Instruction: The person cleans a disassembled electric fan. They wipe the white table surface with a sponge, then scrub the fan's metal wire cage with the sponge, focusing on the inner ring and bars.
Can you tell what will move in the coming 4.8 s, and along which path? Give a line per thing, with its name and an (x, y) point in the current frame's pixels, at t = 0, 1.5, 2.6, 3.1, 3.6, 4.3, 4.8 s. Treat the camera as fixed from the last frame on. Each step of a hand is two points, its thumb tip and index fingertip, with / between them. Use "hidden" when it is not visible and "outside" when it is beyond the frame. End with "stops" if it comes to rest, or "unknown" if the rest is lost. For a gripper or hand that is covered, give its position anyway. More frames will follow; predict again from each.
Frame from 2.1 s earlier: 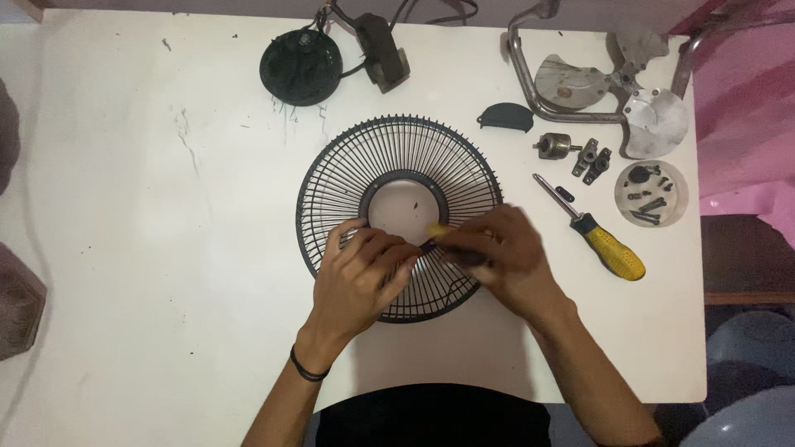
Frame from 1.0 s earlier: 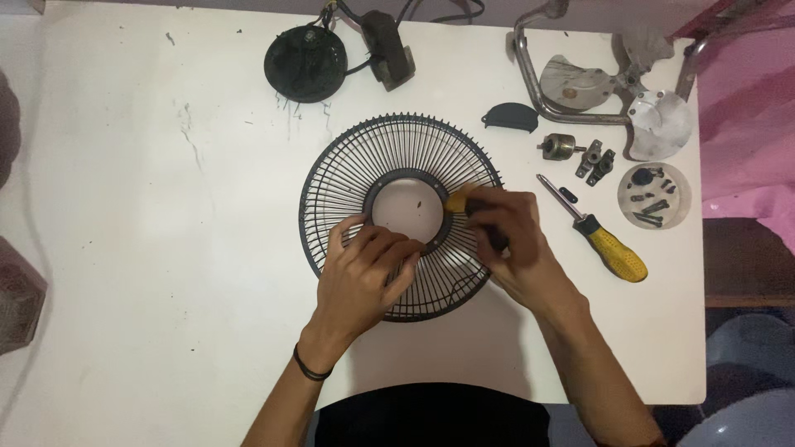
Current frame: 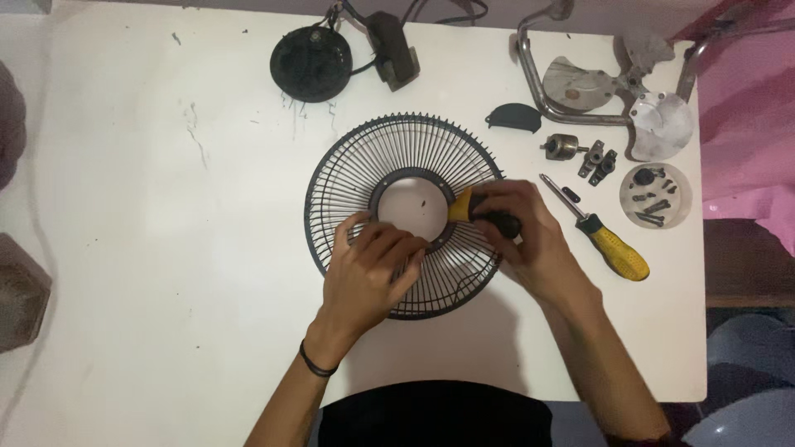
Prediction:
yellow and black scrubbing sponge: (482, 214) (458, 167) (478, 219) (438, 161) (518, 186) (509, 189) (493, 203)
left hand: (418, 256)/(418, 249) (415, 247)/(416, 237) (416, 247)/(419, 240) (418, 250)/(418, 240) (415, 250)/(418, 243) (440, 221)/(447, 194) (450, 220)/(452, 186)
right hand: (476, 229)/(482, 207) (444, 177)/(438, 165) (461, 231)/(461, 218) (419, 175)/(417, 159) (504, 192)/(511, 174) (504, 206)/(507, 181) (486, 206)/(486, 189)

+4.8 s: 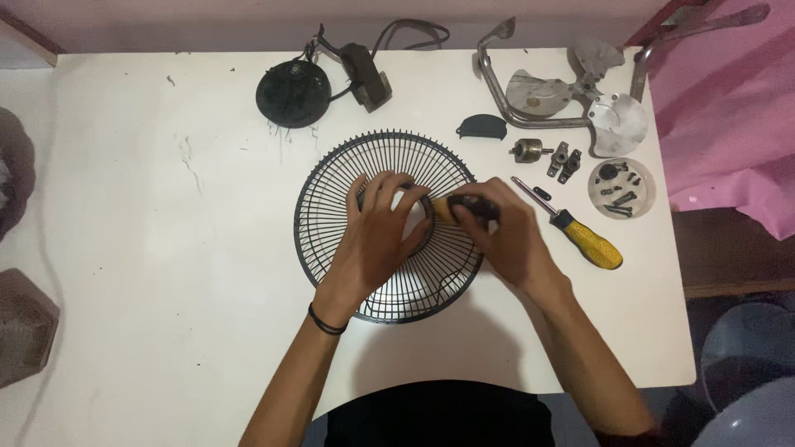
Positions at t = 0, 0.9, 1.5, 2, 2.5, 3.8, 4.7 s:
yellow and black scrubbing sponge: (465, 207) (476, 201) (467, 200) (471, 188) (478, 200) (506, 201) (489, 198)
left hand: (428, 227)/(426, 195) (432, 228)/(427, 192) (425, 218)/(427, 192) (424, 218)/(428, 192) (434, 227)/(427, 190) (434, 220)/(432, 178) (431, 220)/(432, 178)
right hand: (459, 211)/(457, 195) (463, 204)/(467, 188) (456, 211)/(452, 188) (461, 203)/(455, 180) (466, 202)/(464, 184) (498, 192)/(502, 183) (476, 210)/(479, 188)

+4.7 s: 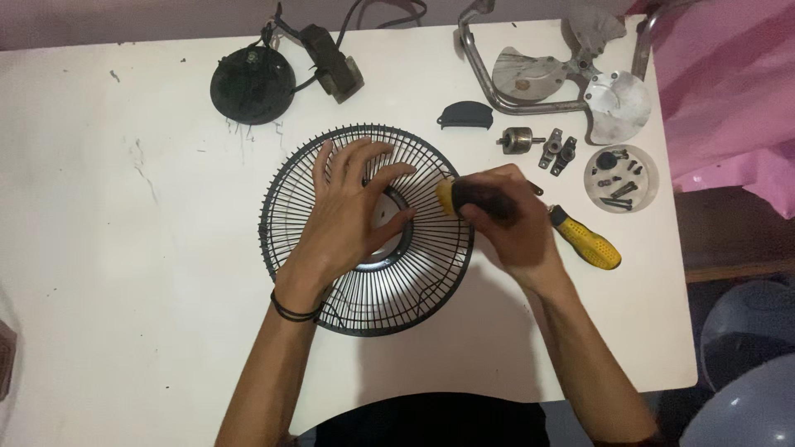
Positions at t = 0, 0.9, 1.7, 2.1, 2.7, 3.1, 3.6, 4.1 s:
yellow and black scrubbing sponge: (475, 197) (438, 229) (451, 196) (450, 164) (449, 186) (461, 186) (468, 191) (461, 204)
left hand: (413, 223)/(411, 176) (408, 218)/(411, 173) (399, 210)/(412, 176) stops
right hand: (460, 211)/(463, 187) (428, 242)/(423, 220) (441, 207)/(436, 179) (435, 171)/(431, 145) (447, 190)/(440, 173) (463, 187)/(455, 170) (461, 196)/(459, 176) (452, 208)/(450, 191)

